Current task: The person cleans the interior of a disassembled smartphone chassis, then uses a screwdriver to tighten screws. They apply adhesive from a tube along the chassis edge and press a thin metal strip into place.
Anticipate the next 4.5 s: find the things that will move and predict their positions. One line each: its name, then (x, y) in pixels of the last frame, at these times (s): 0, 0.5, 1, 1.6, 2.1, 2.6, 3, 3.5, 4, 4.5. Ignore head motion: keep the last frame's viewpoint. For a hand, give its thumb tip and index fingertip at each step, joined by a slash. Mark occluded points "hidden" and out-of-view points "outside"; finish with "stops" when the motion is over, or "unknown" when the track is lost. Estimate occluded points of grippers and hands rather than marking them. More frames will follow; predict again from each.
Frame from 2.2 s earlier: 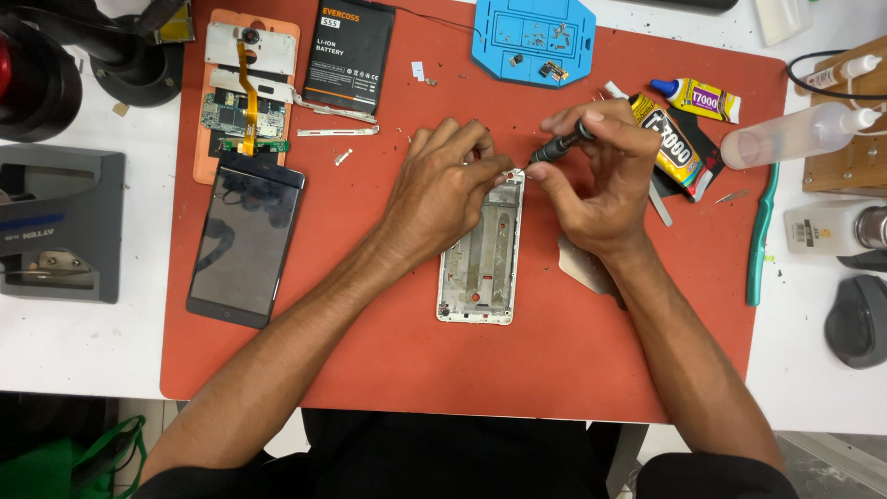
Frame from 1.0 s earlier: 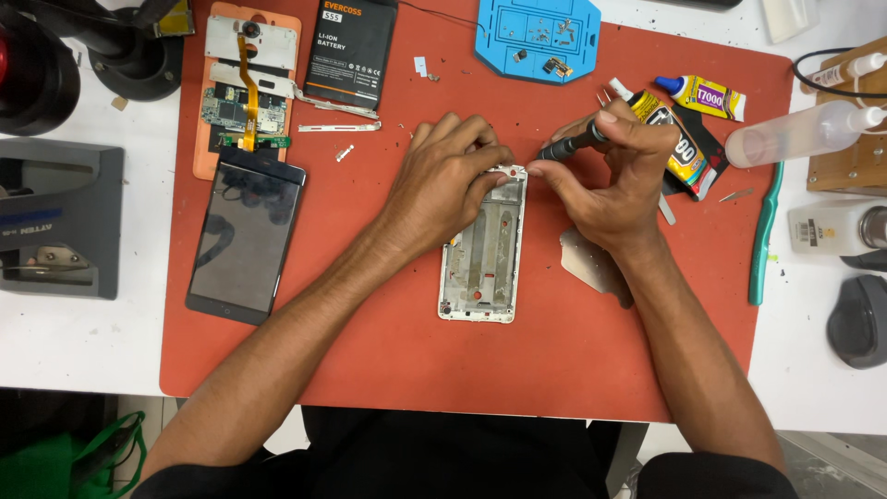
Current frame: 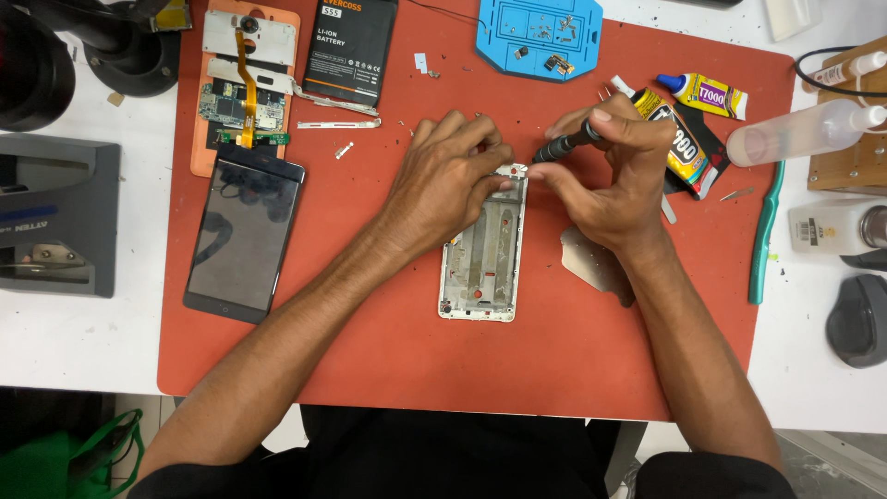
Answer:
dark precision screwdriver: (563, 144) (557, 143) (555, 144) (557, 150) (566, 159) (633, 124) (594, 150) (581, 136) (594, 135) (594, 135)
left hand: (508, 181)/(510, 164) (511, 180)/(510, 165) (510, 181)/(511, 164) (508, 181)/(512, 164) (509, 182)/(513, 165) (513, 184)/(511, 167) (504, 174)/(509, 164) (505, 177)/(494, 177) (505, 171)/(498, 178) (483, 163)/(490, 171)
right hand: (542, 164)/(598, 119) (535, 168)/(589, 116) (541, 163)/(582, 117) (545, 158)/(584, 123) (546, 155)/(586, 120) (596, 138)/(664, 62) (563, 159)/(575, 133) (556, 157)/(567, 134) (518, 226)/(510, 166) (502, 345)/(484, 187)

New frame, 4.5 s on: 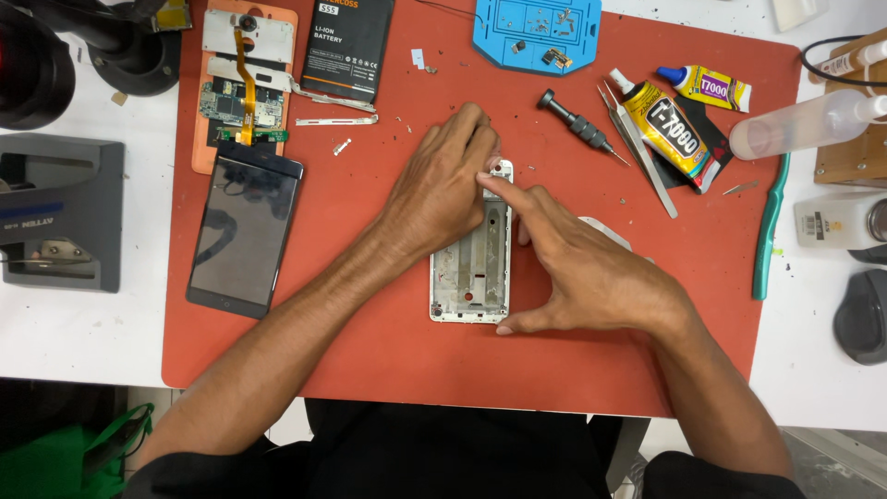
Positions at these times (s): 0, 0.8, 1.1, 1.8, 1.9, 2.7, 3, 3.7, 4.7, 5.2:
white smartphone chassis: (471, 244) (471, 246) (471, 245) (472, 244) (471, 245) (495, 233) (523, 193) (514, 211) (532, 201) (522, 237)
left hand: (481, 155)/(487, 163) (491, 162)/(484, 163) (493, 161)/(485, 161) (485, 153)/(484, 161) (489, 152)/(483, 162) (485, 130)/(488, 120) (512, 170)/(512, 114) (515, 170)/(520, 163) (530, 230)/(575, 168) (535, 234)/(585, 199)
right hand: (499, 337)/(481, 179) (510, 328)/(527, 329) (501, 314)/(526, 322) (568, 249)/(570, 252) (551, 221)/(576, 232) (516, 204)/(525, 150) (552, 179)/(587, 133) (540, 198)/(567, 150) (558, 204)/(601, 167) (587, 191)/(596, 179)

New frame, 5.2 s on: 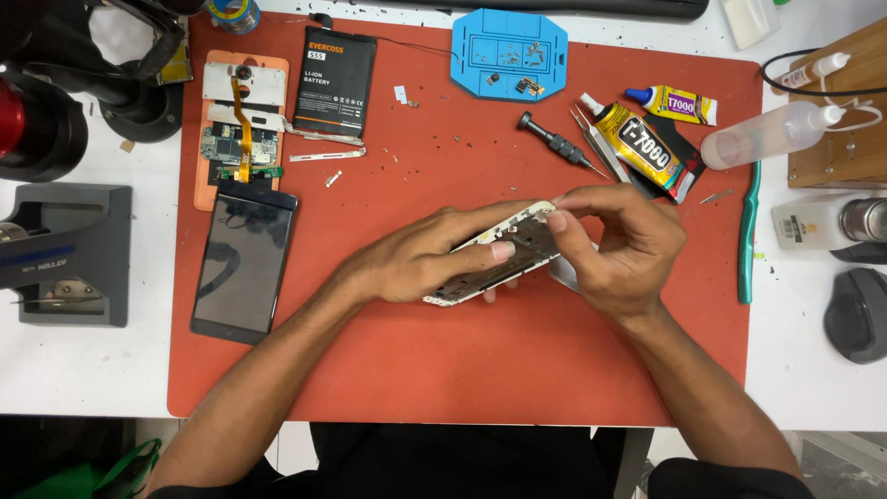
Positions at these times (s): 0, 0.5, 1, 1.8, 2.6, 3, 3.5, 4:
white smartphone chassis: (496, 256) (490, 258) (482, 256) (491, 243) (485, 244) (491, 244) (474, 241) (474, 241)
long thin slotted metal strip: (327, 155) (327, 155) (327, 155) (327, 155) (327, 155) (327, 155) (327, 155) (321, 174)
left hand: (507, 253)/(555, 217) (507, 241)/(552, 212) (504, 235)/(543, 227) (476, 287)/(480, 212) (478, 283)/(485, 210) (484, 273)/(472, 215) (267, 151)/(281, 152) (250, 176)/(264, 181)
right hand: (557, 210)/(565, 198) (546, 206)/(555, 188) (549, 199)/(553, 187) (545, 240)/(538, 217) (535, 236)/(538, 210) (525, 207)/(515, 185) (379, 157)/(370, 155) (348, 154)/(348, 157)

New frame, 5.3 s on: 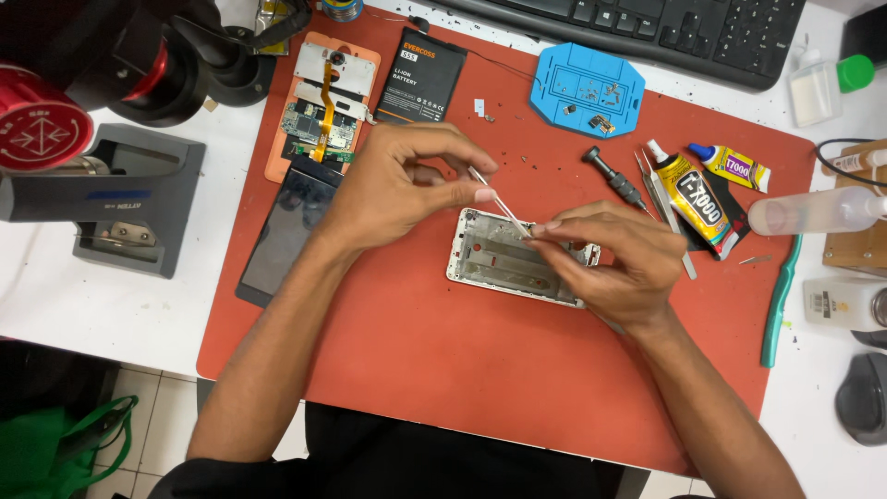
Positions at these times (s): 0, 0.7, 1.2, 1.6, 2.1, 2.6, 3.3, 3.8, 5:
long thin slotted metal strip: (499, 202) (507, 203) (523, 194) (539, 187) (548, 203) (565, 209) (572, 222) (572, 223) (547, 238)
left hand: (494, 197)/(495, 168) (510, 200)/(515, 157) (495, 173)/(496, 161) (498, 185)/(503, 176) (510, 192)/(513, 186) (524, 204)/(529, 199) (541, 233)/(534, 225) (533, 217)/(522, 227) (580, 245)/(502, 232)
right hand: (530, 231)/(547, 233) (508, 240)/(512, 241) (546, 214)/(563, 208) (571, 191)/(583, 188) (576, 232)/(575, 204) (596, 232)/(597, 211) (604, 230)/(598, 228) (606, 230)/(597, 233) (586, 248)/(586, 237)

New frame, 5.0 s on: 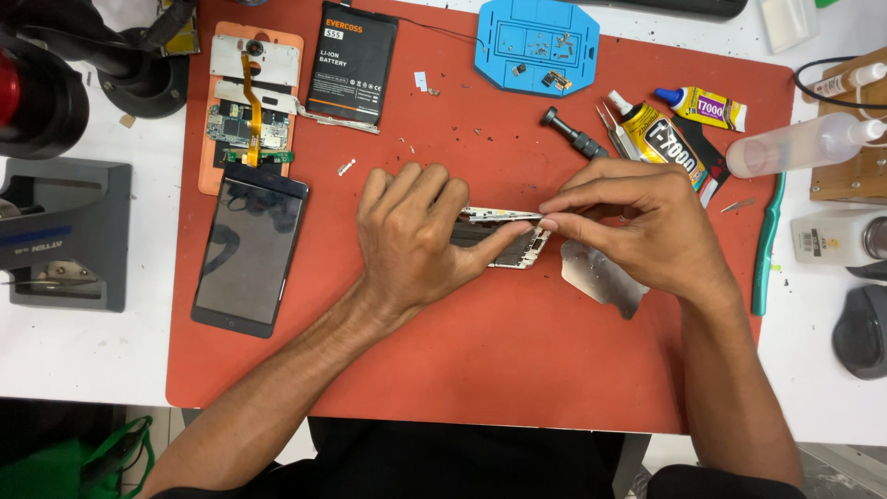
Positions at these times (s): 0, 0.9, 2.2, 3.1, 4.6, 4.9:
white smartphone chassis: (482, 238) (480, 232) (463, 248) stops
long thin slotted metal strip: (502, 216) (508, 197) (487, 195) (487, 196) (503, 188) (487, 201)
left hand: (536, 219)/(449, 218) (530, 212)/(446, 205) (347, 173)/(346, 172) (390, 150)/(373, 156) (473, 192)/(498, 162) (474, 200)/(498, 158)
right hand: (543, 221)/(541, 210) (550, 202)/(547, 187) (516, 184)/(508, 180) (518, 188)/(510, 186) (537, 177)/(531, 177) (523, 188)/(517, 186)

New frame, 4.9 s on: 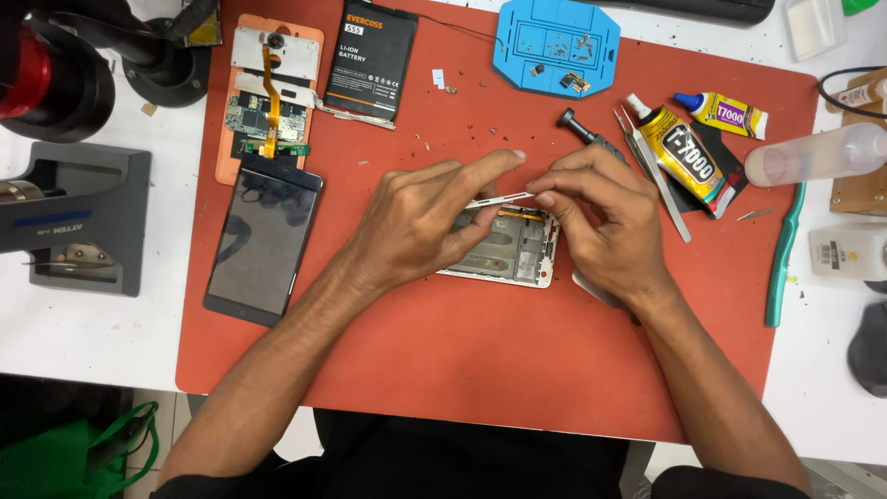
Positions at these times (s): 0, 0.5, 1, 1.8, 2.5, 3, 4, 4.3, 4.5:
long thin slotted metal strip: (500, 200) (515, 202) (525, 203) (518, 203) (500, 185) (498, 186) (516, 184) (513, 188) (512, 190)
left hand: (488, 199)/(515, 157) (495, 200)/(523, 186) (491, 203)/(524, 198) (503, 203)/(516, 200) (359, 128)/(366, 133) (342, 157)/(345, 171) (471, 164)/(484, 181) (476, 176)/(499, 179) (477, 179)/(496, 181)

